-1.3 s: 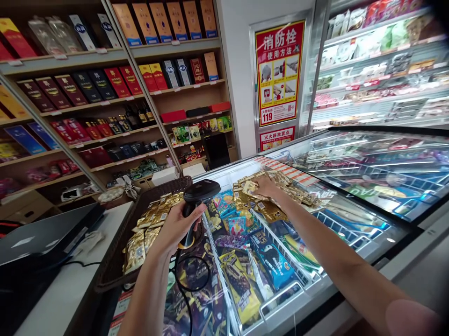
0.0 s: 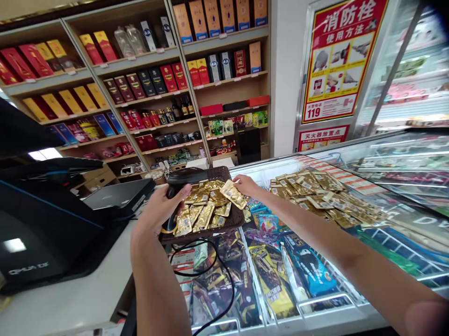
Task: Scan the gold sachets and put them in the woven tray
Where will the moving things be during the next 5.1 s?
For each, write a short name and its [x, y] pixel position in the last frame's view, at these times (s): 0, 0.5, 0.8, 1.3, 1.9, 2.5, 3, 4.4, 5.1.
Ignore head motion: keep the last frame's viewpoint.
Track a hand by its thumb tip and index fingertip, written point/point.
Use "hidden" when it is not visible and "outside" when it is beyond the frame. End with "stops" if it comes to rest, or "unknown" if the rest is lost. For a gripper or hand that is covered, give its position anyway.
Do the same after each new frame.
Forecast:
black barcode scanner: [182, 185] [216, 181] [242, 185] [234, 183] [226, 185] [196, 183] [198, 184] [219, 185] [220, 183]
gold sachet: hidden hidden [326, 195] [302, 179] [267, 180] [249, 193] hidden hidden hidden
left hand: [193, 189]/[188, 195] [227, 186]/[219, 195] [252, 190]/[243, 197] [245, 189]/[235, 197] [236, 194]/[224, 202] [205, 188]/[198, 196] [208, 187]/[201, 196] [230, 191]/[218, 198] [231, 190]/[219, 200]
right hand: [235, 183]/[234, 183] [260, 183]/[254, 180] [333, 199]/[337, 189] [304, 176]/[310, 182] [266, 175]/[272, 181] [247, 188]/[252, 193] [237, 182]/[236, 178] [265, 172]/[267, 176] [267, 169]/[268, 173]

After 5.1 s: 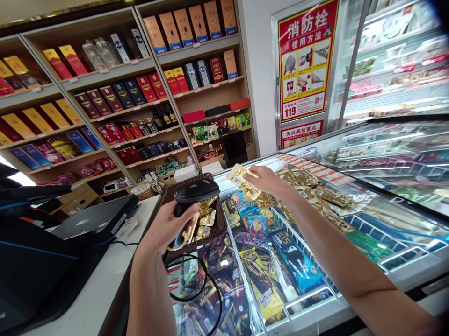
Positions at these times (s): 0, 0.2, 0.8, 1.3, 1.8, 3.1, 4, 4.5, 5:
black barcode scanner: [192, 199] [188, 199] [159, 202] [181, 198] [181, 199] [190, 200] [170, 199] [180, 196] [181, 199]
gold sachet: [243, 182] [243, 184] [206, 196] hidden hidden hidden hidden hidden hidden
gold sachet: hidden hidden hidden [287, 201] [272, 197] [234, 182] hidden hidden hidden
left hand: [202, 205]/[194, 216] [197, 205]/[190, 214] [169, 205]/[167, 212] [191, 206]/[185, 210] [192, 205]/[183, 215] [202, 206]/[191, 220] [182, 203]/[178, 211] [190, 203]/[183, 212] [191, 203]/[184, 212]
right hand: [244, 176]/[246, 179] [243, 178]/[246, 181] [208, 189]/[211, 183] [285, 207]/[295, 199] [280, 206]/[277, 196] [240, 176]/[235, 172] [242, 188]/[239, 182] unknown

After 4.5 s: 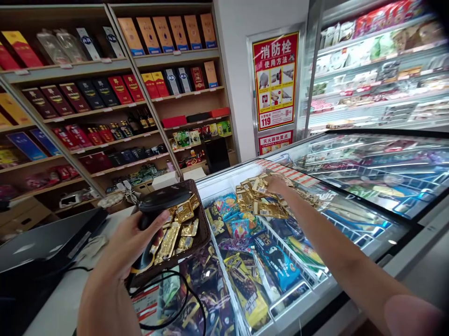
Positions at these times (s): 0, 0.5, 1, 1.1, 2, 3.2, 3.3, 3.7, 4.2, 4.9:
black barcode scanner: [159, 207] [161, 210] [170, 210] [168, 211] [179, 210] [132, 219] [137, 216] [163, 212] [160, 206] [184, 202]
gold sachet: hidden hidden hidden hidden hidden hidden hidden [264, 209] [219, 199] [221, 197]
left hand: [172, 214]/[163, 225] [172, 214]/[164, 224] [181, 215]/[173, 228] [180, 215]/[171, 228] [190, 216]/[182, 224] [143, 223]/[142, 233] [148, 221]/[146, 231] [175, 216]/[167, 227] [169, 209]/[165, 216] [194, 206]/[188, 217]

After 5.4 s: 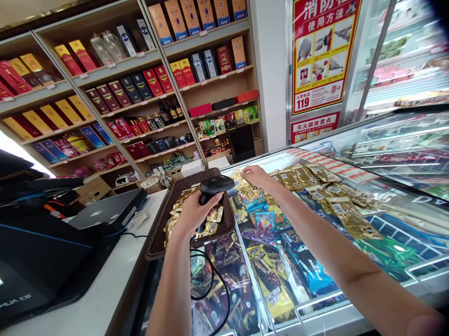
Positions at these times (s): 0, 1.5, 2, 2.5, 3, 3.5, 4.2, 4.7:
black barcode scanner: [213, 189] [199, 187] [192, 188] [197, 188] [210, 190] [205, 189] [214, 191] [201, 190]
left hand: [223, 196]/[215, 204] [209, 193]/[202, 202] [202, 192]/[195, 202] [208, 194]/[201, 203] [217, 186]/[216, 196] [213, 188]/[209, 197] [223, 192]/[216, 204] unknown

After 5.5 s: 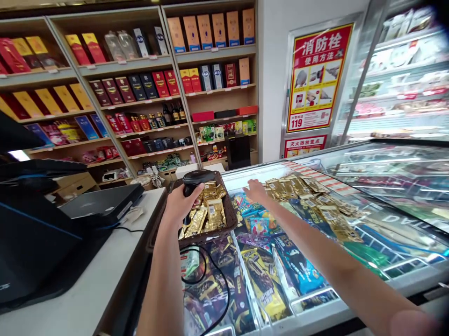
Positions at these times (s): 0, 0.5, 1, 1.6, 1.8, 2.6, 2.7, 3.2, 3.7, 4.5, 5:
black barcode scanner: [196, 183] [215, 185] [223, 187] [223, 186] [225, 186] [218, 187] [201, 184] [181, 181] [205, 182] [223, 186] [224, 186]
gold sachet: hidden [260, 197] [262, 197] [256, 186] [256, 188] [255, 191] [249, 195] [215, 192] hidden hidden hidden
gold sachet: hidden hidden hidden hidden hidden hidden hidden hidden [274, 189] [256, 180] [255, 181]
left hand: [206, 185]/[199, 194] [224, 189]/[215, 198] [233, 192]/[223, 200] [233, 192]/[222, 200] [232, 193]/[223, 200] [226, 193]/[217, 201] [211, 189]/[203, 197] [191, 185]/[184, 196] [215, 187]/[206, 196] [232, 191]/[224, 201] [233, 191]/[224, 201]
right hand: [245, 189]/[248, 185] [259, 206]/[263, 193] [261, 208]/[265, 192] [259, 185]/[257, 184] [258, 185]/[256, 185] [256, 189]/[256, 188] [250, 190]/[249, 190] [218, 190]/[216, 188] [276, 192]/[283, 187] [262, 180]/[261, 178] [260, 183]/[259, 181]

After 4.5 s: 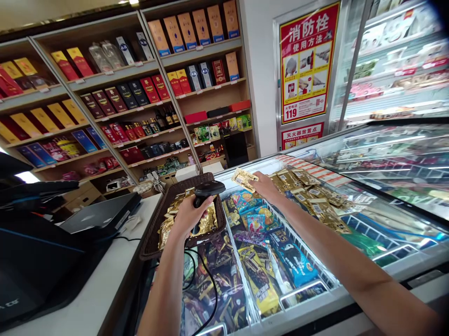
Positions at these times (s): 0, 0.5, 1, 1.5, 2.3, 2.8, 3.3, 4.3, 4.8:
black barcode scanner: [206, 192] [207, 192] [210, 193] [162, 195] [170, 191] [196, 191] [198, 193] [209, 195] [167, 199]
gold sachet: [245, 180] [243, 182] [243, 183] [225, 194] hidden hidden hidden hidden hidden
gold sachet: hidden hidden hidden hidden hidden [253, 191] [242, 189] [243, 189] [227, 203]
left hand: [214, 198]/[209, 207] [215, 197]/[209, 207] [218, 200]/[211, 208] [172, 197]/[167, 205] [180, 194]/[175, 203] [204, 198]/[197, 205] [206, 198]/[201, 207] [215, 205]/[207, 212] [176, 200]/[172, 211]
right hand: [249, 180]/[250, 178] [248, 183]/[248, 181] [246, 185]/[247, 181] [229, 193]/[230, 193] [245, 187]/[252, 178] [257, 196]/[261, 185] [243, 186]/[245, 189] [241, 185]/[245, 188] [227, 197]/[232, 200]

